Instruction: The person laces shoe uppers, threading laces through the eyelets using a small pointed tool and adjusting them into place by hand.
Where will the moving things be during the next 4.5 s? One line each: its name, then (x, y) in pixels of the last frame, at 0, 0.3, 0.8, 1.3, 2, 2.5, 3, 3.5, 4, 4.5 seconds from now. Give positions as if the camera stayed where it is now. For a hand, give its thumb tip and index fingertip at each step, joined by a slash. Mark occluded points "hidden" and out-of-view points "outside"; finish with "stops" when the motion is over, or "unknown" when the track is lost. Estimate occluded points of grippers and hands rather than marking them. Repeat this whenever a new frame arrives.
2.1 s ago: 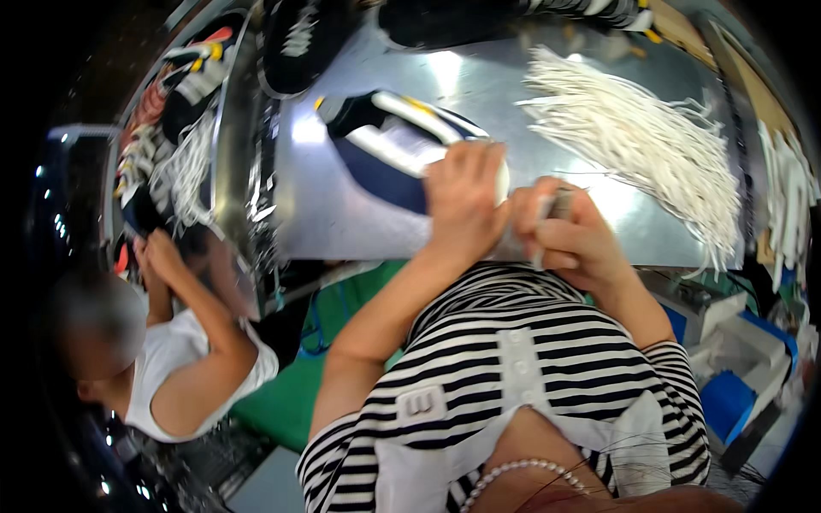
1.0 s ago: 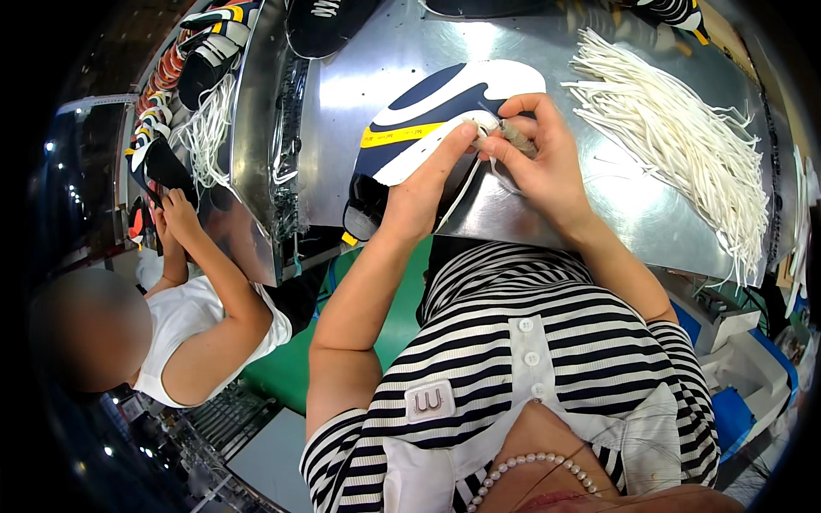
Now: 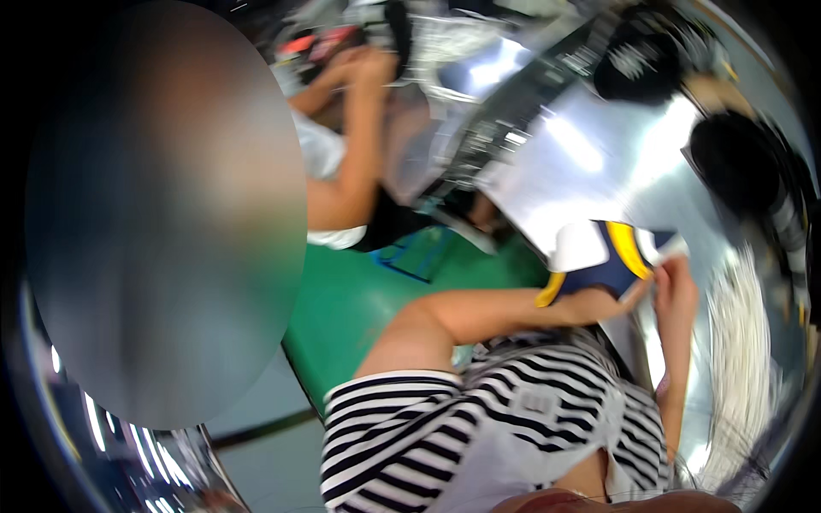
navy, white and yellow shoe upper: (613, 259) (585, 216) (569, 188) (651, 196) (650, 237) (641, 227) (641, 225) (648, 232) (649, 237) (637, 230)
small pointed lacing tool: hidden hidden hidden (668, 258) (686, 327) (728, 261) (692, 259) (699, 237) (663, 280) (641, 261)
white shoelace: (629, 264) (617, 258) (637, 246) (657, 233) (645, 287) (657, 278) (680, 251) (674, 232) (676, 232) (666, 229)
left hand: (623, 282)/(624, 262) (643, 214)/(643, 222) (614, 242)/(624, 223) (636, 234)/(632, 216) (632, 254)/(630, 241) (627, 252)/(624, 238) (633, 253)/(630, 242) (653, 256)/(638, 243) (657, 245)/(641, 233) (629, 256)/(637, 241)
right hand: (658, 267)/(658, 261) (702, 251)/(709, 234) (705, 225)/(707, 214) (659, 252)/(653, 253) (668, 327)/(667, 318) (734, 279)/(725, 252) (678, 254)/(677, 251) (685, 225)/(684, 222) (659, 279)/(660, 277) (639, 263)/(644, 262)

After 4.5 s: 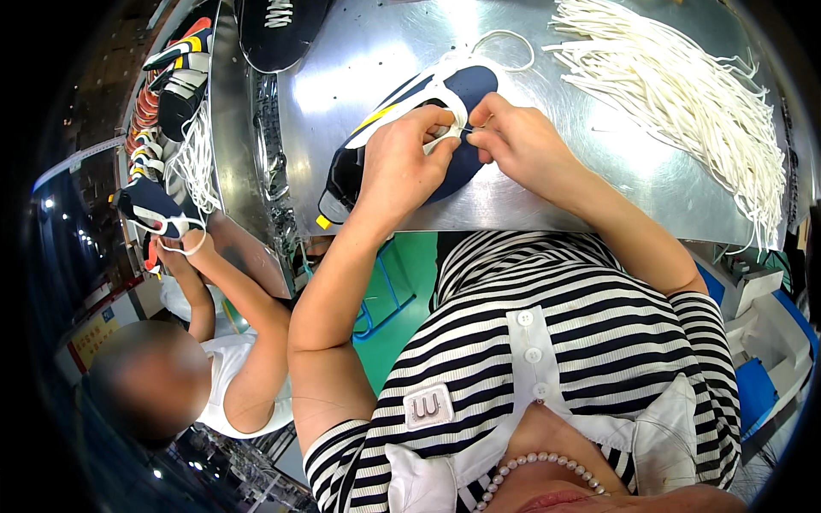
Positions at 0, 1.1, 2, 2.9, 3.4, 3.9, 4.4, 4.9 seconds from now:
navy, white and yellow shoe upper: (413, 133) (434, 91) (390, 135) (425, 109) (450, 109) (444, 106) (451, 109) (454, 117)
small pointed lacing tool: (477, 131) (642, 101) (544, 84) (587, 74) (620, 78) (560, 54) (537, 28) (529, 104)
white shoelace: (464, 77) (465, 147) (478, 168) (383, 112) (482, 133) (496, 93) (492, 94) (505, 121)
left hand: (458, 143)/(451, 121) (431, 119)/(438, 102) (433, 130)/(432, 135) (217, 164)/(213, 160) (441, 132)/(435, 122) (436, 120)/(420, 94) (457, 106)/(438, 96) (484, 100)/(475, 115)
right hand: (475, 136)/(482, 127) (602, 113)/(593, 84) (497, 97)/(507, 78) (556, 82)/(560, 72) (580, 74)/(581, 50) (528, 58)/(517, 63) (504, 35)/(495, 42) (504, 112)/(509, 81)

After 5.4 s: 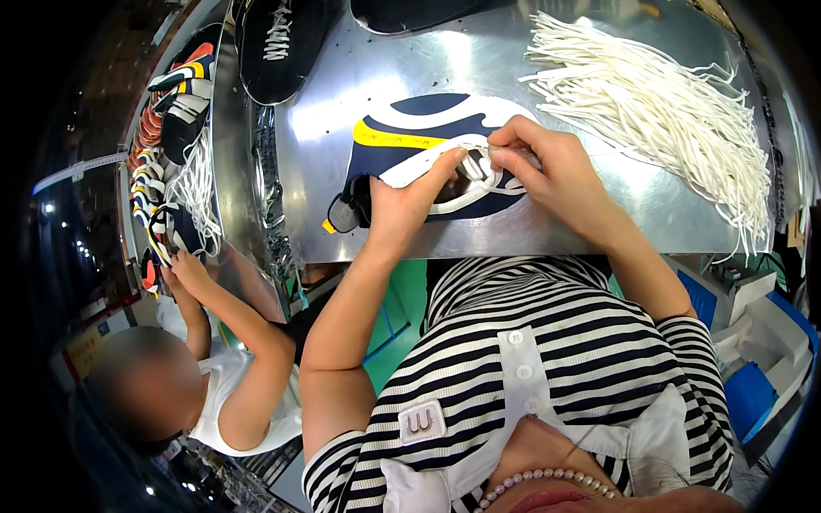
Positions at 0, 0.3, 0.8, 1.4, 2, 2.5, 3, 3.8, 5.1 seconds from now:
navy, white and yellow shoe upper: (434, 155) (434, 158) (446, 161) (433, 174) (439, 168) (441, 172) (442, 176) (436, 201) (452, 175)
small pointed lacing tool: (508, 151) (504, 153) (486, 113) (490, 145) (492, 180) (486, 191) (488, 177) (468, 151) (542, 130)
white shoelace: (477, 167) (479, 175) (488, 174) (322, 197) (464, 164) (464, 174) (469, 194) (467, 196) (480, 175)
left hand: (459, 154)/(453, 149) (459, 161)/(458, 164) (460, 172)/(457, 162) (197, 331)/(180, 282) (460, 194)/(435, 181) (466, 200)/(449, 187) (466, 217)/(449, 212) (458, 198)/(407, 160) (437, 170)/(402, 140)
right hand: (497, 156)/(498, 147) (491, 161)/(494, 153) (487, 123)/(483, 109) (468, 112)/(473, 95) (493, 184)/(492, 163) (481, 191)/(489, 180) (486, 190)/(482, 175) (442, 170)/(441, 159) (513, 139)/(511, 126)

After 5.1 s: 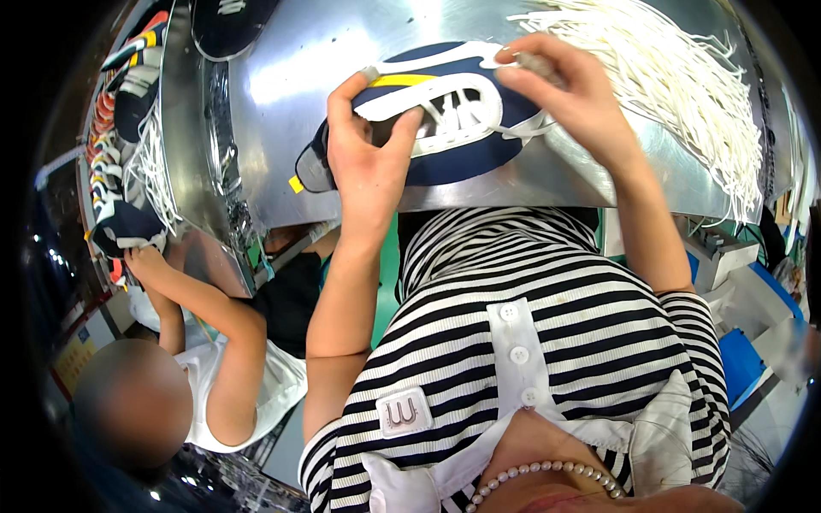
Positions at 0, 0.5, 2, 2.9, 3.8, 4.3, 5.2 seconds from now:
navy, white and yellow shoe upper: (430, 115) (423, 116) (416, 106) (407, 105) (408, 80) (384, 86) (391, 85)
small pointed lacing tool: (536, 67) (493, 69) (497, 55) (486, 57) (507, 79) (513, 228) (516, 193)
white shoelace: (462, 115) (451, 111) (439, 114) (471, 146) (457, 78) (456, 125) (455, 127)
left hand: (413, 110)/(372, 79) (415, 112)/(371, 75) (406, 135)/(392, 105) (459, 210)/(467, 209) (431, 95)/(424, 63) (409, 94)/(389, 83) (421, 110)/(409, 93)
right hand: (503, 74)/(500, 62) (468, 74)/(472, 63) (461, 87)/(475, 53) (452, 88)/(474, 51) (492, 101)/(500, 81) (511, 243)/(500, 229) (488, 216)/(491, 213)

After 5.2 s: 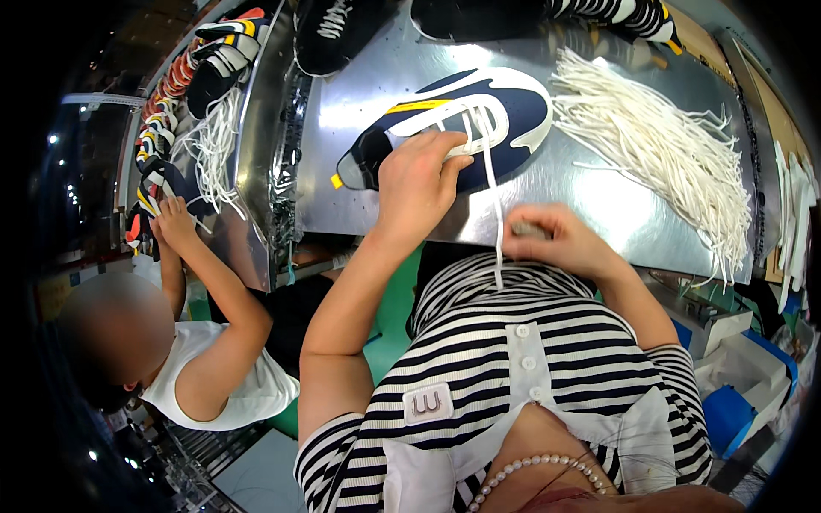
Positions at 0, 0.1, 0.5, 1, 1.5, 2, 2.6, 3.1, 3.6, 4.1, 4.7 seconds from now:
navy, white and yellow shoe upper: (449, 133) (456, 137) (443, 143) (443, 143) (450, 142) (450, 148) (444, 158) (448, 163) (469, 169) (453, 177) (444, 177)
small pointed lacing tool: (529, 230) (527, 191) (528, 112) (515, 113) (523, 166) (512, 173) (571, 155) (487, 151) (503, 141) (523, 130) (509, 154)
white shoelace: (490, 173) (494, 164) (489, 125) (482, 131) (485, 131) (485, 144) (482, 163) (481, 190) (524, 156) (487, 172) (487, 177)
left hand: (467, 157)/(461, 142) (469, 160)/(463, 147) (461, 154)/(456, 144) (473, 162)/(463, 146) (476, 156)/(459, 148) (479, 170)/(461, 160) (463, 184)/(459, 175) (467, 189)/(466, 183) (481, 197)/(480, 184) (454, 150)/(438, 132) (469, 164)/(442, 139)
right hand: (505, 245)/(507, 245) (506, 209)/(508, 209) (504, 115)/(503, 117) (493, 112)/(490, 118) (511, 167)/(516, 157) (500, 173)/(504, 173) (551, 170)/(549, 154) (481, 169)/(476, 156) (674, 29)/(664, 17) (501, 145)/(497, 137) (494, 152)/(498, 142)

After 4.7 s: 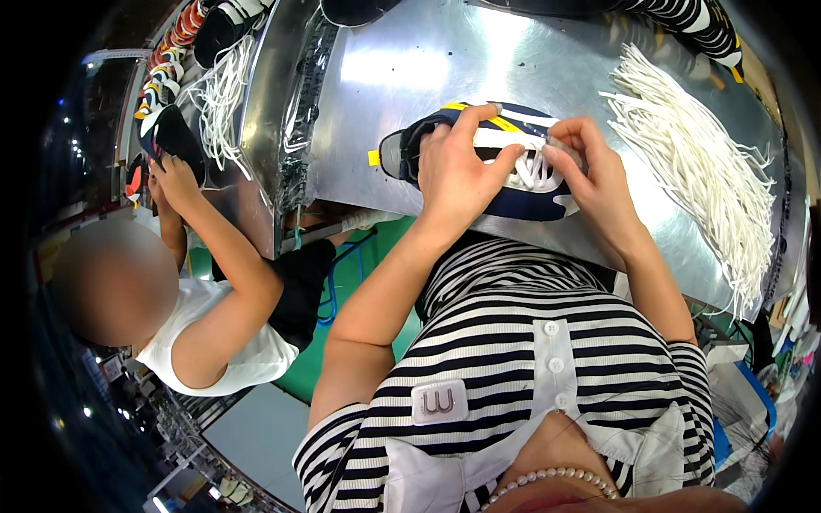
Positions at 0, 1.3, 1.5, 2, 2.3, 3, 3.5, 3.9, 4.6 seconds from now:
navy, white and yellow shoe upper: (485, 160) (490, 156) (489, 160) (494, 149) (502, 138) (499, 138) (500, 137) (504, 133) (497, 132)
small pointed lacing tool: (564, 151) (561, 130) (581, 151) (527, 147) (530, 258) (557, 165) (555, 150) (549, 148) (516, 161)
white shoelace: (534, 169) (520, 155) (524, 155) (511, 148) (507, 156) (527, 146) (520, 138) (522, 130) (512, 126)
left hand: (515, 150)/(486, 116) (505, 161)/(487, 112) (505, 155)/(488, 115) (504, 145)/(492, 110) (493, 109)/(486, 94) (489, 173)/(479, 153) (491, 171)/(481, 154) (513, 155)/(496, 140) (509, 176)/(509, 153)
right hand: (549, 146)/(553, 134) (543, 129)/(549, 115) (558, 144)/(559, 128) (526, 150)/(516, 130) (511, 224)/(501, 218) (529, 165)/(525, 166) (517, 153)/(517, 149) (534, 149)/(535, 140) (516, 156)/(520, 165)

